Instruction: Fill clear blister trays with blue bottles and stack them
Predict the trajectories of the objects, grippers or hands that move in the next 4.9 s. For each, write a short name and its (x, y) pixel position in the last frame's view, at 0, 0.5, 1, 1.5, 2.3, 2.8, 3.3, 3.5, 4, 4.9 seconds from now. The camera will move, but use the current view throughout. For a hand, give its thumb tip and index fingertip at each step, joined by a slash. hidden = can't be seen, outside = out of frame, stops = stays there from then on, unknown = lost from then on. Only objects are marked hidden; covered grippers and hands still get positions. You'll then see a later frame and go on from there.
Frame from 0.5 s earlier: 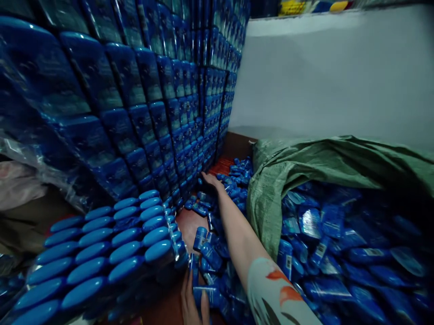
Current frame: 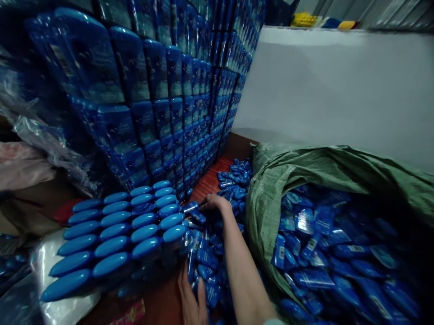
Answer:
heap of loose blue bottles: (210, 244) (210, 244) (216, 269) outside outside outside outside outside outside outside
left hand: (197, 279)/(185, 261) (196, 279)/(185, 262) (196, 280)/(183, 262) (189, 318)/(185, 286) outside outside/(237, 301) (223, 226)/(214, 219) (232, 244)/(219, 234) outside outside
right hand: (197, 204)/(200, 202) (185, 204)/(184, 203) (184, 227)/(184, 218) (206, 283)/(204, 276) outside outside outside outside outside unknown

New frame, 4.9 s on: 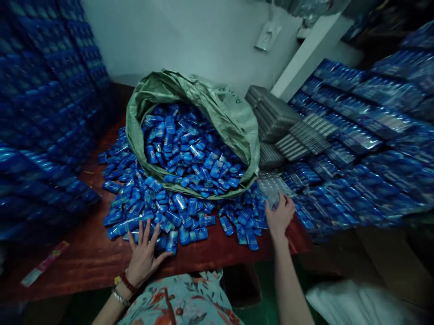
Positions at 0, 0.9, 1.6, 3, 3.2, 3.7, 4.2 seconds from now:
clear blister tray: (273, 190) (273, 186) (192, 228) (160, 258) (163, 253) (153, 248) (153, 248)
heap of loose blue bottles: (155, 212) (157, 211) (151, 209) (140, 208) stops
left hand: (171, 247)/(160, 223) (173, 250)/(166, 224) (161, 235)/(158, 212) (154, 265)/(161, 246) (161, 256)/(166, 238) (166, 229)/(162, 223) (165, 225)/(160, 221)
right hand: (266, 199)/(275, 191) (262, 183)/(263, 178) (214, 259)/(205, 255) (184, 248)/(183, 252) (186, 243)/(183, 245) (184, 225)/(183, 222) (171, 220)/(175, 213)

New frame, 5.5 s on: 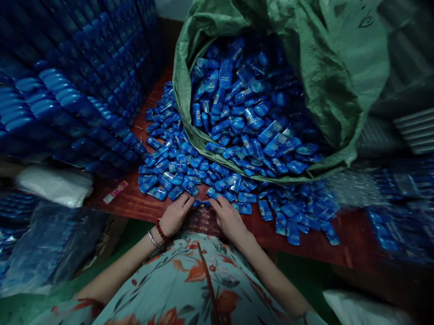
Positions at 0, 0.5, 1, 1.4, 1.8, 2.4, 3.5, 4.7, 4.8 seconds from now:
small blue bottle: hidden hidden (182, 186) (176, 197) (180, 207) (190, 205) (194, 193) stops
small blue bottle: hidden hidden (218, 191) (224, 208) (208, 209) (204, 206) (206, 195) stops
small blue bottle: hidden hidden hidden hidden hidden hidden (178, 177) (186, 213) (186, 213)
small blue bottle: hidden hidden hidden hidden hidden hidden (214, 215) (203, 212) (203, 212)
left hand: (189, 205)/(196, 200) (195, 204)/(198, 203) (186, 186)/(196, 181) (169, 202)/(174, 193) (181, 215)/(187, 207) (191, 214)/(199, 204) (192, 186)/(189, 179) (185, 222)/(192, 213) (185, 222)/(192, 213)
right hand: (219, 209)/(208, 201) (207, 205)/(202, 200) (221, 199)/(212, 187) (231, 211)/(224, 202) (212, 215)/(203, 207) (204, 213)/(199, 203) (219, 219)/(214, 213) (209, 215)/(203, 211) (209, 215)/(203, 212)

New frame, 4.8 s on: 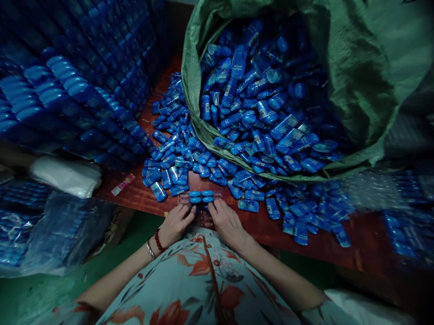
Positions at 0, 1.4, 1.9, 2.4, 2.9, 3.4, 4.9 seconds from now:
small blue bottle: (193, 208) (198, 195) stops
small blue bottle: (209, 208) (210, 196) stops
small blue bottle: hidden (195, 168) (193, 203) (199, 204) stops
small blue bottle: hidden (230, 174) (213, 206) (211, 204) stops
small blue bottle: hidden hidden hidden hidden (178, 184) (173, 187) (197, 210)
small blue bottle: hidden hidden hidden hidden hidden (223, 174) (211, 209)
left hand: (191, 217)/(199, 208) (196, 172)/(204, 169) (186, 209)/(198, 202) (194, 210)/(204, 204) (184, 195)/(188, 189) (179, 190)/(173, 180) (192, 213)/(200, 210)
right hand: (215, 211)/(209, 207) (234, 179)/(231, 167) (220, 212)/(210, 204) (210, 207)/(205, 202) (223, 179)/(217, 175) (222, 177)/(218, 170) (208, 216)/(207, 203)

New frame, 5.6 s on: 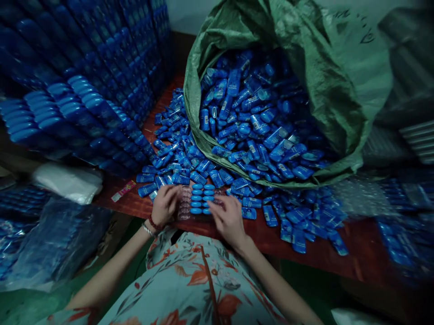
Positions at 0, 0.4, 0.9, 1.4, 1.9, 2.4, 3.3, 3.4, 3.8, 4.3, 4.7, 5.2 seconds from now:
small blue bottle: hidden (176, 176) (187, 219) (185, 223) (185, 223) (178, 215) (194, 219) stops
small blue bottle: hidden (223, 176) (221, 222) (226, 225) (224, 214) (211, 219) stops
small blue bottle: hidden hidden hidden hidden hidden hidden hidden hidden hidden hidden (191, 169) (178, 187)
small blue bottle: hidden hidden hidden hidden hidden hidden hidden hidden hidden hidden (248, 185) (245, 196)
left hand: (179, 193)/(182, 184) (183, 178)/(179, 178) (179, 227)/(183, 219) (180, 222)/(179, 213) (183, 231)/(186, 216) (173, 218)/(172, 214) (189, 225)/(197, 221) (191, 225)/(198, 222) (200, 211)/(200, 192) (190, 181)/(197, 177) (197, 175)/(200, 175) (177, 188)/(176, 187)
right hand: (213, 207)/(208, 200) (212, 177)/(215, 177) (220, 226)/(220, 221) (228, 221)/(227, 214) (224, 220)/(221, 211) (213, 223)/(212, 213) (209, 226)/(200, 220) (207, 224)/(200, 219) (205, 215)/(210, 193) (243, 194)/(238, 188) (241, 188)/(244, 179) (240, 193)/(242, 188)

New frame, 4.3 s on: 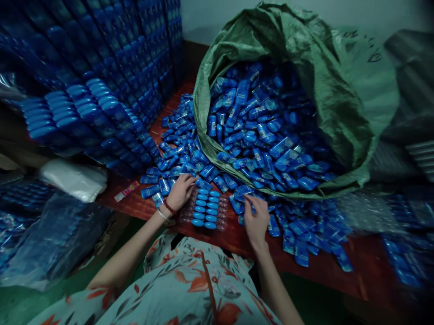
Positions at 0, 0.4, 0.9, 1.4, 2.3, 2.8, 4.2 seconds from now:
small blue bottle: hidden (196, 173) (182, 191) (186, 192) (186, 190) stops
small blue bottle: hidden (251, 193) (249, 204) (229, 213) (230, 211) (231, 211) (225, 199)
left hand: (194, 186)/(200, 182) (201, 180)/(204, 180) (181, 193)/(180, 191) (184, 194)/(186, 185) (182, 194)/(186, 184) (183, 194)/(187, 188) (190, 195)/(196, 193)
right hand: (247, 202)/(242, 196) (245, 196)/(248, 187) (244, 201)/(245, 196) (231, 213)/(229, 207) (229, 213)/(230, 203) (231, 213)/(232, 203) (228, 202)/(222, 198)

